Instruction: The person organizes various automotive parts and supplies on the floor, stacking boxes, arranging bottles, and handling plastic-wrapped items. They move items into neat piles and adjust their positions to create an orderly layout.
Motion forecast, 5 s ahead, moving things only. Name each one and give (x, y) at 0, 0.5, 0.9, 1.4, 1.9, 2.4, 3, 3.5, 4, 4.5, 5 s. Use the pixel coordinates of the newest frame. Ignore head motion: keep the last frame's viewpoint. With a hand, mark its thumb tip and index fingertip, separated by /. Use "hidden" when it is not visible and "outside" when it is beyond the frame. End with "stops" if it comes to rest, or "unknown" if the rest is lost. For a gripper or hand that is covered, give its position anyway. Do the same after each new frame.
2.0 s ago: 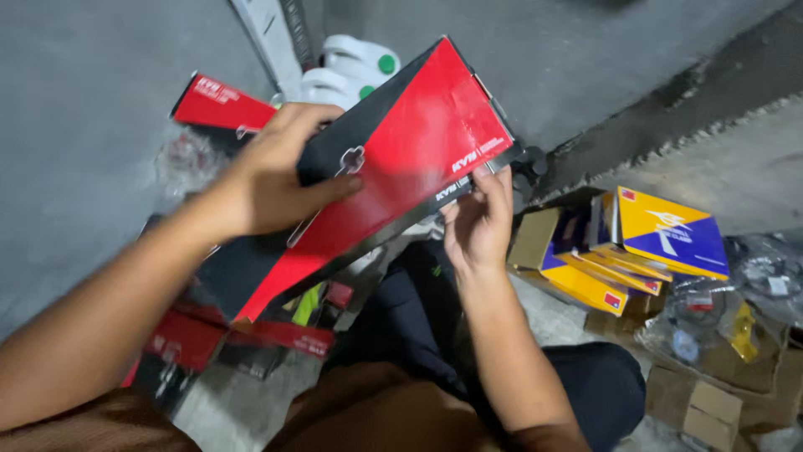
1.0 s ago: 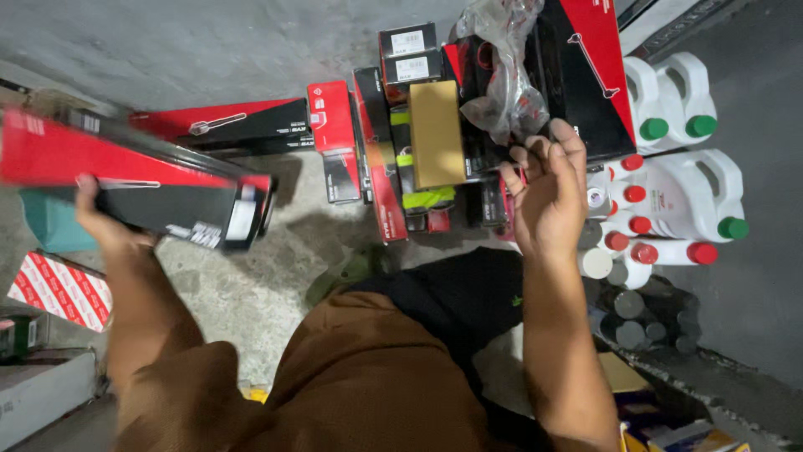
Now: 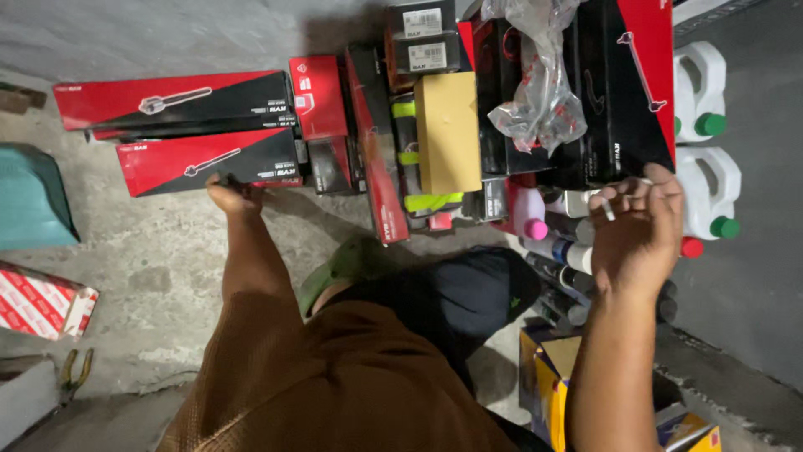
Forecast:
yellow and blue hose clamp box: outside outside outside outside outside outside (655, 440) outside outside outside (657, 446)
left hand: (210, 161)/(231, 153) (323, 201)/(319, 206) (479, 275)/(487, 267) (610, 422)/(663, 394) (693, 398)/(704, 373) (653, 426)/(720, 417) (649, 399)/(668, 389) (621, 417)/(673, 419) (618, 405)/(653, 421) (608, 406)/(645, 427) (634, 391)/(657, 362)
right hand: (661, 190)/(655, 175) (678, 337)/(684, 328) (632, 430)/(639, 423) outside outside outside outside outside outside outside outside

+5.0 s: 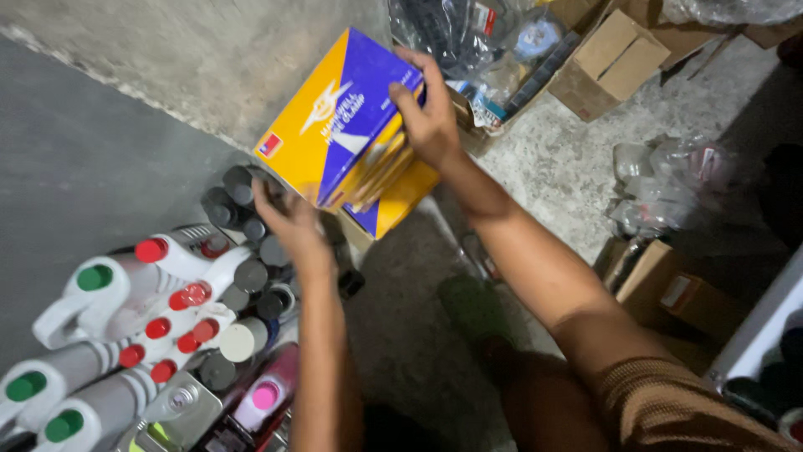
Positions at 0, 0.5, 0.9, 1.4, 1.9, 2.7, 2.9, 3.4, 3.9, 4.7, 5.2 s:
yellow and blue hose clamp box: (341, 119) (303, 167) (272, 254) (313, 241) (312, 242) (312, 185) (356, 131) (326, 156) (321, 155) (308, 159) (322, 160)
yellow and blue hose clamp box: (379, 169) (379, 169) (354, 132) (366, 134) (359, 158) (502, 40) (441, 62) (363, 89) (359, 102) (359, 114) (374, 110)
yellow and blue hose clamp box: hidden hidden (381, 128) (381, 128) (381, 128) (381, 128) (381, 128) (381, 128) (390, 158) (401, 160) (405, 158)
yellow and blue box with open side flap: (395, 201) (395, 201) (395, 201) (395, 201) (395, 201) (395, 201) (395, 201) (395, 201) (405, 188) (412, 187) (413, 185)
left hand: (310, 189)/(263, 169) (270, 241)/(259, 208) (239, 310)/(230, 281) (278, 286)/(266, 268) (279, 286)/(271, 264) (276, 243)/(271, 218) (325, 175)/(310, 153) (307, 177)/(294, 153) (338, 167)/(320, 153) (365, 218)/(356, 212) (341, 229)/(316, 234)
right hand: (394, 87)/(395, 53) (374, 133)/(366, 97) (418, 93)/(416, 82) (399, 125)/(418, 101) (396, 165)/(421, 140) (569, 41)/(528, 44) (509, 54)/(487, 61) (404, 69)/(413, 60) (439, 81)/(423, 57) (481, 117)/(479, 127) (479, 103)/(445, 91)

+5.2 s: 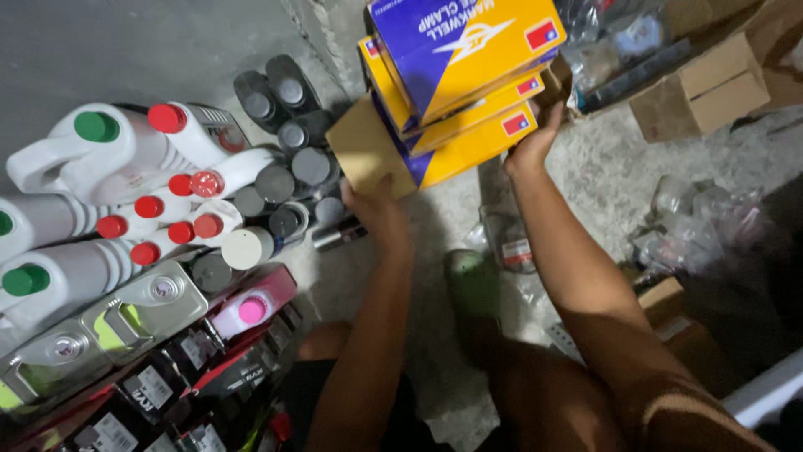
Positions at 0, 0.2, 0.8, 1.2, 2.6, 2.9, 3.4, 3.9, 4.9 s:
yellow and blue hose clamp box: (467, 48) (468, 45) (471, 23) stops
yellow and blue hose clamp box: (474, 116) (475, 114) (481, 100) (474, 108) stops
black bottle with grey cap: (256, 99) (256, 99) (256, 99) (256, 99) (246, 115) (253, 118) (247, 112) (222, 120) (222, 120)
black bottle with grey cap: (289, 85) (289, 85) (289, 85) (289, 85) (289, 85) (289, 85) (289, 85) (282, 86) (253, 98)
left hand: (380, 168)/(348, 164) (416, 180)/(379, 159) (428, 162)/(396, 137) (415, 179)/(402, 155) (214, 81)/(201, 80) (225, 92)/(185, 86) (235, 95)/(214, 80) (297, 80)/(269, 57) (319, 135)/(289, 106)
right hand: (572, 83)/(538, 57) (579, 91)/(545, 59) (538, 82)/(506, 68) (519, 120)/(491, 113) (487, 140)/(487, 143) (491, 144)/(491, 144) (494, 151)/(494, 149) (449, 202)/(459, 203) (323, 142)/(316, 135)

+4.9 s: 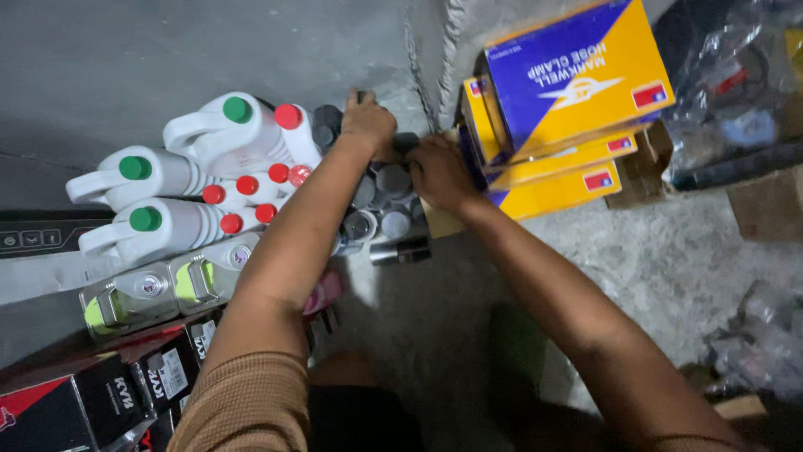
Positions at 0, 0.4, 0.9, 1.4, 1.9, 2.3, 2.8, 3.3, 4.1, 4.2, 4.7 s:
black bottle with grey cap: (358, 116) (355, 116) (357, 118) (357, 118) (357, 118) (357, 118) (357, 118) (357, 118) (388, 113) (390, 113) (381, 112)
black bottle with grey cap: (404, 146) (402, 137) (400, 127) (398, 118) (385, 104) (387, 115) (386, 110) (384, 112) (410, 95) (411, 98) hidden
left hand: (402, 160)/(383, 129) (409, 139)/(393, 123) (392, 76)/(377, 65) (330, 64)/(323, 64) (410, 218)/(403, 211) (418, 220)/(411, 213) (402, 214)/(393, 208) (354, 163)/(335, 120) (383, 128)/(389, 112) (387, 132)/(393, 114) (383, 133)/(383, 108)
right hand: (406, 165)/(402, 157) (413, 182)/(406, 163) (421, 180)/(411, 167) (374, 135)/(407, 92) (376, 109)/(394, 81) (374, 145)/(390, 68) (370, 137)/(390, 63) (371, 130)/(378, 75) (403, 101)/(410, 92) (404, 101)/(410, 91) (382, 131)/(375, 90)

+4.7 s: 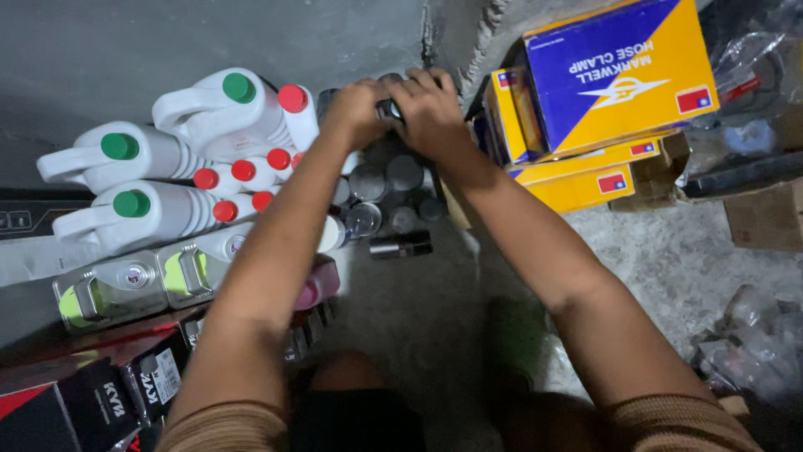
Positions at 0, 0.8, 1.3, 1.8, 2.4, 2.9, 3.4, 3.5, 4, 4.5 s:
black bottle with grey cap: (329, 105) (366, 104) (362, 104) (364, 105) (364, 105) (364, 107) (364, 99) (364, 97) (360, 104) (365, 108)
white bottle with wrapped red cap: hidden hidden (332, 160) (330, 144) (323, 103) (334, 102) (338, 119) (336, 119) (336, 121) (317, 79)
left hand: (390, 123)/(390, 96) (368, 128)/(380, 107) (300, 176)/(309, 157) (303, 160)/(297, 148) (312, 102)/(284, 105) (346, 113)/(324, 112) (338, 143)/(325, 99) (334, 143)/(328, 106) (325, 134)/(331, 119) (287, 91)/(271, 49)
right hand: (390, 121)/(386, 77) (393, 110)/(388, 91) (370, 133)/(356, 105) (371, 130)/(358, 104) (366, 130)/(357, 103) (368, 126)/(356, 99) (348, 144)/(334, 109) (343, 149)/(328, 118) (374, 126)/(357, 87) (372, 133)/(368, 96)

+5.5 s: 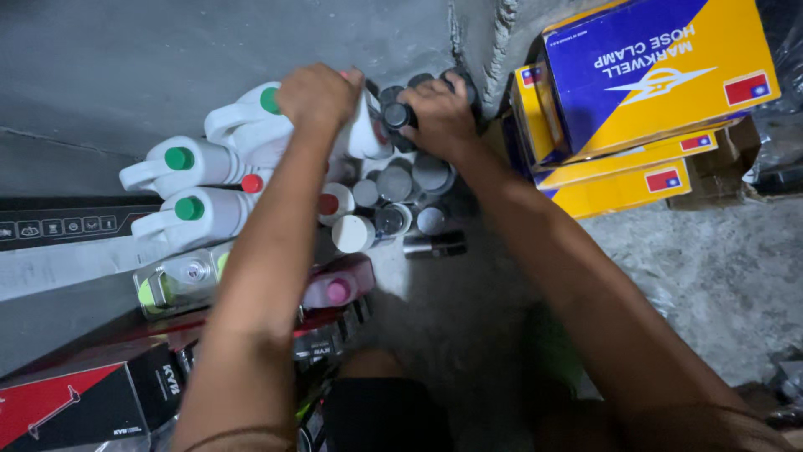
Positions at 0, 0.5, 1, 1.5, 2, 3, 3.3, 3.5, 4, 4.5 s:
spray can with small grey cap: (365, 192) (365, 192) (369, 186) (361, 166) (356, 164) (348, 166) stops
spray can with grey cap: (395, 183) (395, 183) (395, 183) (381, 181) (377, 168) (385, 160) stops
spray can with grey cap: (432, 173) (432, 173) (432, 173) hidden hidden (419, 149) stops
spray can with white cap: (351, 234) (351, 234) (351, 234) (351, 234) (351, 234) (351, 234) (360, 233) (365, 232) (361, 229) (372, 206)
dark can with clear cap: (391, 220) (391, 220) (391, 220) (391, 220) (391, 220) (391, 220) (391, 220) (391, 220) (392, 201) (407, 182)
left hand: (349, 70)/(325, 90) (373, 85)/(343, 99) (371, 203)/(368, 173) (362, 182)/(351, 164) (359, 183)/(345, 159) (390, 184)/(369, 149) (385, 241)/(368, 200) (355, 232)/(357, 209) (361, 250)/(356, 213) (373, 222)/(362, 188)
right hand: (403, 133)/(402, 101) (403, 135)/(405, 103) (399, 143)/(388, 107) (398, 195)/(387, 167) (389, 176)/(371, 149) (422, 176)/(419, 132) (427, 195)/(431, 152) (414, 240)/(410, 195) (398, 211)/(390, 199) (411, 196)/(414, 193)

